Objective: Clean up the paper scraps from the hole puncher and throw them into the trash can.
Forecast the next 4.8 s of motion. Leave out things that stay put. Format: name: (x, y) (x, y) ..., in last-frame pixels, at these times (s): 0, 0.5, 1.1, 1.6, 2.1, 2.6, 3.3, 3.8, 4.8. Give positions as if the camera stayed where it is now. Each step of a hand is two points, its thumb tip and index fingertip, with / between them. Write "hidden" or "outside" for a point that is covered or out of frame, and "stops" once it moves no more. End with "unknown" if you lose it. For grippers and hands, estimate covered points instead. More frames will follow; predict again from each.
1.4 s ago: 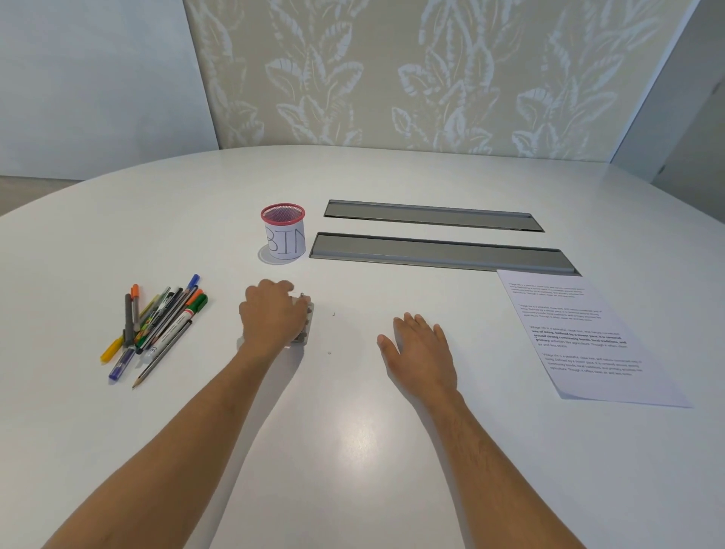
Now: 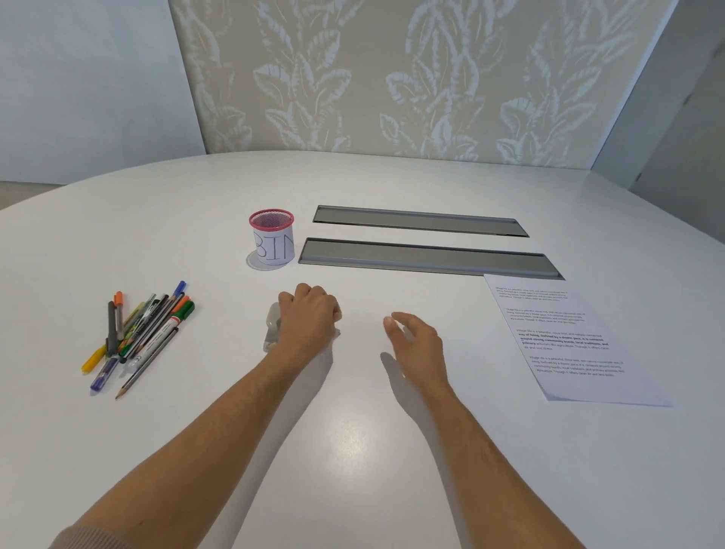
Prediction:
small white paper scrap: hidden hidden (392, 355) (402, 357) (402, 361) (405, 363) (402, 364) (399, 367) hidden
left hand: (336, 313)/(337, 312) (391, 315)/(393, 318) (395, 327)/(392, 326) (335, 312)/(338, 315) (319, 360)/(319, 355) (317, 355)/(319, 348) (313, 348)/(314, 349) (316, 359)/(314, 347) (402, 341)/(403, 342)
right hand: (390, 316)/(388, 314) (416, 310)/(385, 305) (415, 320)/(381, 308) stops

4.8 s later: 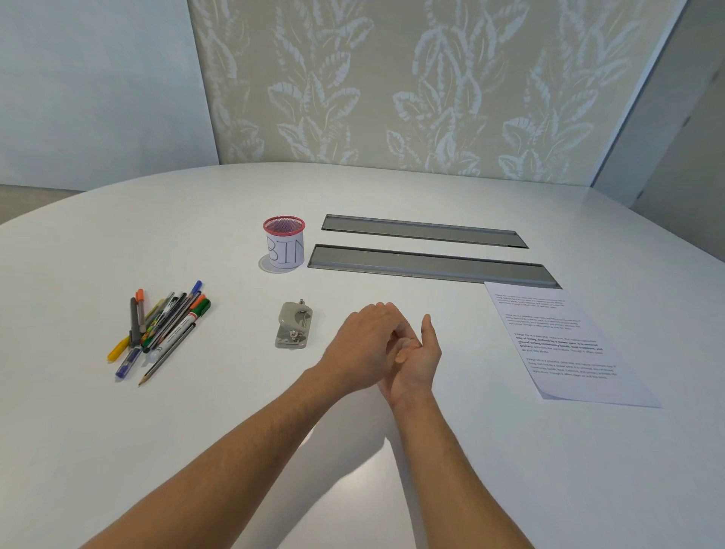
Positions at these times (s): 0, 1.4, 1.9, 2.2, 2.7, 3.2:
small white paper scrap: hidden (376, 333) (345, 270) (332, 234) hidden hidden
small white paper scrap: hidden (380, 333) (348, 271) (334, 235) hidden hidden
left hand: (406, 336)/(407, 337) (268, 289)/(272, 287) (272, 290)/(276, 281) (275, 289)/(277, 276) stops
right hand: (422, 317)/(383, 309) (401, 290)/(362, 289) (364, 233)/(334, 236) (345, 196)/(319, 203) (301, 168)/(285, 184) (293, 166)/(286, 173)

